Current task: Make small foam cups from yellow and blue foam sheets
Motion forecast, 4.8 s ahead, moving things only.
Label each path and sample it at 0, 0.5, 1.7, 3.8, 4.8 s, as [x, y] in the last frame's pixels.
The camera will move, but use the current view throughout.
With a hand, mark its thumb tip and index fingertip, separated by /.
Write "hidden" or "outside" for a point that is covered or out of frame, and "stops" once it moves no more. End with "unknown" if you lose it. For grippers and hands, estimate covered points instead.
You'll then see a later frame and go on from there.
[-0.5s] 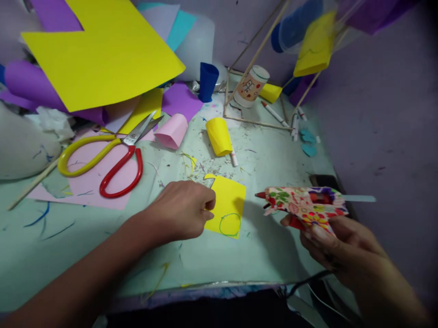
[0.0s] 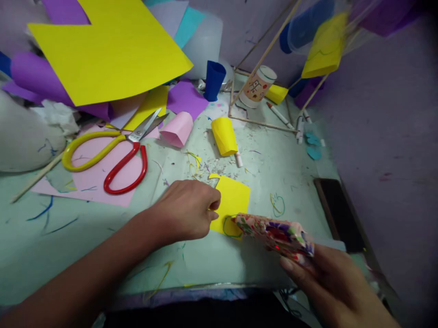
floral-patterned hot glue gun: [277, 236] [271, 235] [275, 240] [322, 219] [278, 154]
right hand: [279, 257]/[275, 251] [273, 262]/[270, 254] [276, 265]/[271, 259] [324, 236]/[312, 243] [203, 132]/[220, 115]

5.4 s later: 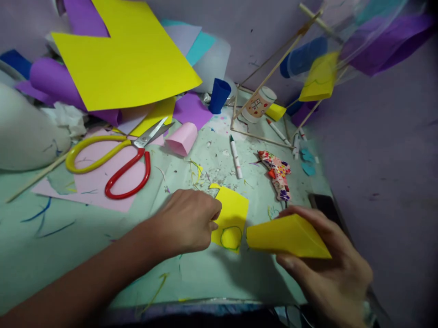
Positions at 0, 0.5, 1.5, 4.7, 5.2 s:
rolled yellow foam cup body: [289, 238] [265, 251] [257, 252] [250, 239] [258, 243]
right hand: [274, 243]/[292, 210] [251, 263]/[267, 233] [243, 269]/[254, 228] [259, 260]/[269, 211] [258, 247]/[275, 217]

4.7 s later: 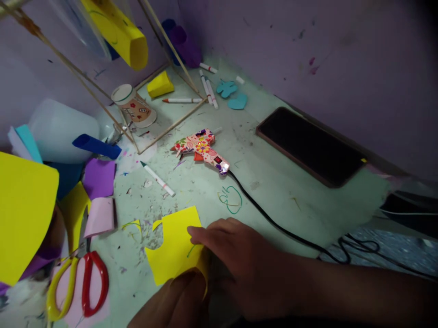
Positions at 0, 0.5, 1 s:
rolled yellow foam cup body: [204, 264] [189, 282] [188, 286]
right hand: [220, 281]/[189, 235] [191, 289]/[165, 268] [199, 288]/[168, 271]

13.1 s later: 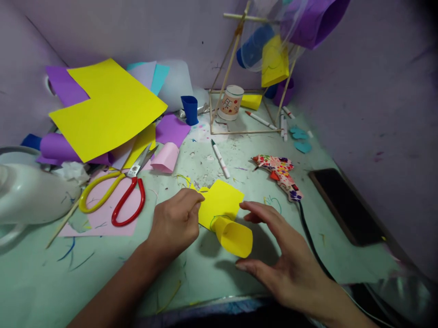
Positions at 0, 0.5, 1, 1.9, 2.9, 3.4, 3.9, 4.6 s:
rolled yellow foam cup body: [233, 236] [221, 232] [213, 226] [228, 231] [228, 231] hidden hidden [224, 231]
small yellow foam piece with a drawn circle: [220, 204] [215, 204] [208, 202] [215, 203] stops
left hand: [196, 205]/[205, 204] [192, 208]/[203, 209] [186, 201]/[194, 198] [191, 213]/[198, 211] [191, 218]/[200, 209] [189, 217]/[198, 213] [191, 219]/[202, 216] [194, 220]/[205, 214]
right hand: [240, 266]/[245, 209] [201, 268]/[203, 203] [192, 249]/[199, 198] unknown

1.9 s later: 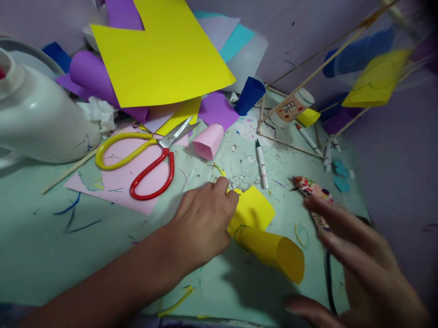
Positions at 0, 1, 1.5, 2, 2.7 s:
left hand: [223, 212]/[229, 212] [220, 217]/[231, 211] [220, 216]/[230, 214] [221, 219]/[233, 220] [223, 221]/[235, 218]

